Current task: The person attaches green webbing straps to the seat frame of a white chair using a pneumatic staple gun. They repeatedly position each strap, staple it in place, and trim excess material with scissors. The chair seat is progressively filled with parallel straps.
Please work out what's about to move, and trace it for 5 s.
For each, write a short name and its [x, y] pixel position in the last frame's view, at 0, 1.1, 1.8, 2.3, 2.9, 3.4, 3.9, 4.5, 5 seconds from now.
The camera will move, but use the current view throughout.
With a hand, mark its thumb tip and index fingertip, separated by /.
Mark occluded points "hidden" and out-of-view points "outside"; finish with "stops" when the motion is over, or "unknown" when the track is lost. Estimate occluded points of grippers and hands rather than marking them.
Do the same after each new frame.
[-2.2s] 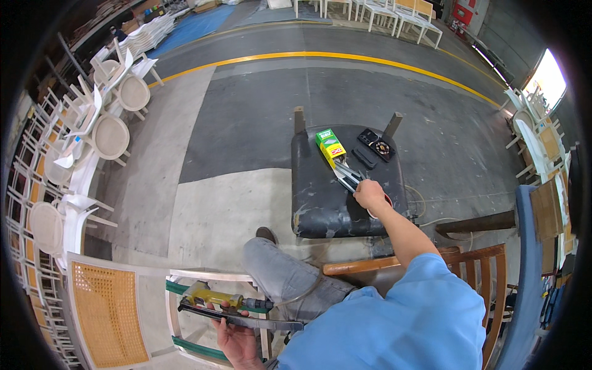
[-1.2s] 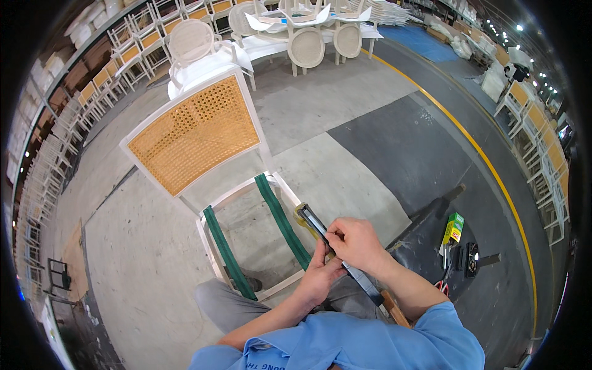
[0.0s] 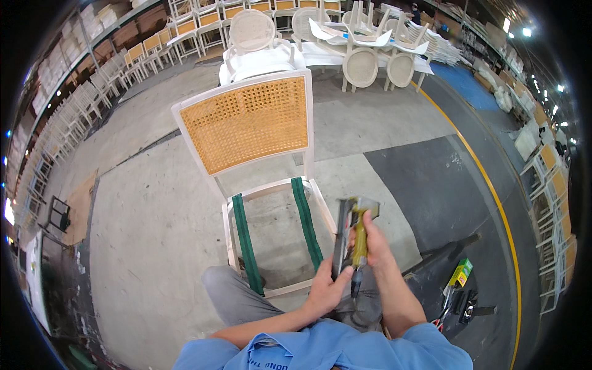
yellow pneumatic staple gun: [355, 236] [308, 181] [305, 182] [306, 181] [444, 270] [429, 293] [433, 295] stops
left hand: [349, 268]/[342, 253] [314, 228]/[313, 232] [315, 230]/[313, 237] [314, 229]/[313, 237] [316, 260]/[322, 263] [312, 271]/[319, 272] [318, 259]/[326, 262] [326, 257]/[313, 250] [330, 263]/[313, 262]
right hand: [369, 210]/[353, 230] [299, 176]/[304, 181] [296, 177]/[301, 182] [297, 177]/[302, 182] [441, 255]/[439, 259] [439, 279]/[445, 281] [351, 250]/[348, 255] [320, 276]/[327, 277] [320, 269]/[326, 267]

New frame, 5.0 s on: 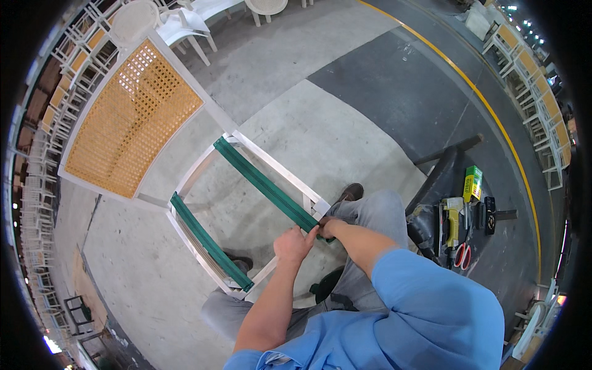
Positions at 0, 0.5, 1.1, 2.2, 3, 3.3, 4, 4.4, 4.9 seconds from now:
yellow pneumatic staple gun: [451, 220] [451, 220] [451, 220] [451, 220] [451, 220] [451, 220] [428, 185] [326, 200] [320, 205]
green webbing strap: [266, 185] [257, 188] [265, 183] [252, 209] [263, 189] [255, 177] [260, 175] [269, 170] [270, 168]
left hand: [318, 228]/[298, 233] [309, 225]/[289, 231] [317, 223]/[297, 231] [303, 230]/[307, 234] [295, 198]/[302, 199] [289, 178]/[298, 177] [287, 179]/[298, 174] [299, 180]/[308, 173] [302, 180]/[310, 174]
right hand: [311, 231]/[316, 223] [320, 211]/[301, 220] [323, 212]/[314, 209] [310, 207]/[302, 205] [310, 227]/[305, 234] [407, 195]/[407, 192] [420, 189]/[424, 176] [318, 210]/[326, 202] [317, 217]/[320, 200]

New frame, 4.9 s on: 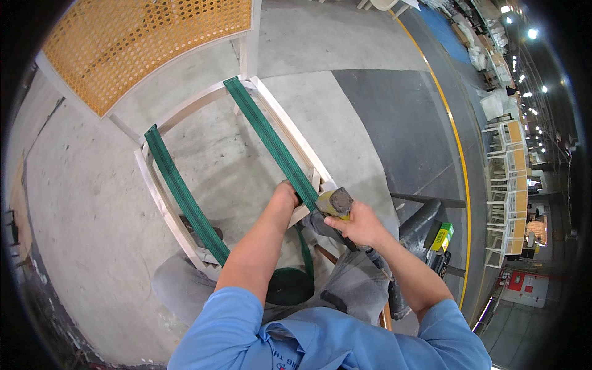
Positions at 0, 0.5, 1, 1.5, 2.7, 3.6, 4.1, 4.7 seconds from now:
yellow pneumatic staple gun: [337, 213] [356, 214] [371, 213] [363, 211] [371, 211] [418, 266] stops
green webbing strap: [273, 143] [275, 145] [268, 143] [276, 145] [273, 142] [273, 158] [277, 171] [285, 172]
left hand: [301, 170]/[311, 168] [311, 188]/[313, 193] [313, 233]/[304, 222] [306, 209]/[314, 209] [294, 183]/[301, 186] [293, 218]/[292, 214] [296, 246]/[294, 235] [299, 223]/[303, 229]
right hand: [329, 223]/[333, 206] [343, 219]/[347, 211] [356, 214]/[357, 211] [350, 215]/[349, 210] [355, 211]/[353, 205] [419, 256]/[418, 258] [409, 299]/[416, 295] [410, 294]/[421, 288]

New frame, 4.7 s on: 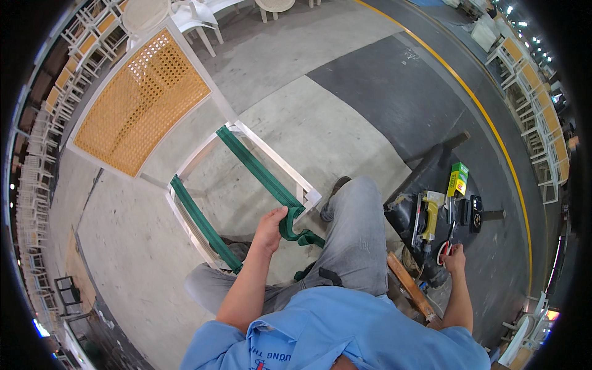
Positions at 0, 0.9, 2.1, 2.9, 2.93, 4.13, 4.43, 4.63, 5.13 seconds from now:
red-handled scissors: [447, 246] [323, 197] [453, 249] [445, 254] stops
green webbing strap: [261, 170] [259, 171] [265, 157] stops
green webbing strap: hidden hidden [289, 237] [267, 248] [268, 246] [257, 240] [248, 222] [245, 204] [241, 196]
left hand: [284, 205]/[291, 210] [278, 205]/[283, 207] [278, 225]/[282, 224] [241, 240]/[243, 239] [242, 241]/[244, 239] [239, 228]/[233, 226] [223, 202]/[219, 199] [206, 186]/[202, 181] [211, 176]/[201, 168]
right hand: [443, 254]/[455, 245] [332, 204]/[321, 192] [444, 249]/[455, 246] [287, 258]/[285, 252] [287, 256]/[284, 250] [244, 217]/[240, 214] [226, 193]/[223, 191] [211, 169]/[211, 168] [205, 157]/[206, 156]

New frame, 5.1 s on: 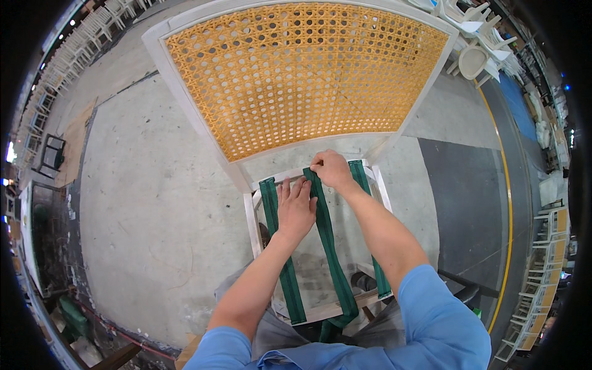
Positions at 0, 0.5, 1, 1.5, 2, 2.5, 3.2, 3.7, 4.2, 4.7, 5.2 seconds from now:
yellow pneumatic staple gun: [443, 339] [443, 339] [443, 339] [442, 346] [466, 286] [340, 180] [333, 182] [327, 183] [335, 184] [449, 263] [454, 340]
green webbing strap: [328, 240] [330, 242] [325, 254] [327, 250] [331, 246] [332, 245] [333, 242] [335, 240] [337, 240] [336, 240] [326, 237]
left hand: [313, 198]/[308, 180] [319, 195]/[313, 171] [309, 189]/[305, 166] [311, 189]/[306, 165] [316, 192]/[311, 169] [320, 192]/[313, 169] [319, 192]/[311, 187] [320, 196]/[316, 196] [323, 195]/[319, 197] [330, 201]/[335, 204] [333, 251]/[340, 253]
right hand: [313, 166]/[314, 165] [324, 163]/[324, 159] [467, 316]/[464, 315] [438, 338]/[442, 335] [462, 277]/[464, 269] [328, 165]/[332, 170] [319, 169]/[323, 175] [314, 171]/[318, 177] [321, 172]/[327, 177] [446, 235]/[442, 233] [462, 326]/[456, 325]

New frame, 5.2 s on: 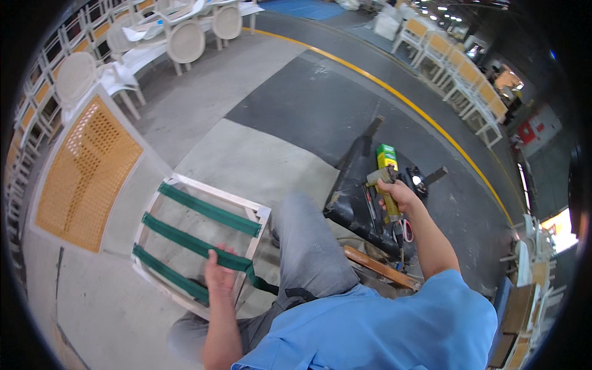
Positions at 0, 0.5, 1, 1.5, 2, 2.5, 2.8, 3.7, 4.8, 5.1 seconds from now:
green webbing strap: [196, 244] [204, 246] [201, 243] [208, 246] [203, 241] [200, 239] [198, 243] [205, 244] [211, 280] [199, 275]
left hand: [210, 247]/[219, 244] [252, 266]/[260, 263] [244, 260]/[251, 256] [271, 268]/[280, 264] [250, 270]/[235, 272] [256, 265]/[242, 275] [253, 268]/[242, 277] [258, 268]/[244, 276] [244, 282]/[245, 276] [249, 274]/[247, 279]
right hand: [378, 178]/[377, 183] [380, 179]/[385, 176] [358, 184]/[355, 178] [249, 265]/[255, 267] [258, 272]/[267, 266] [260, 263]/[258, 260] [258, 259]/[260, 275] [258, 254]/[255, 260] [253, 261]/[252, 263] [233, 255]/[232, 262]

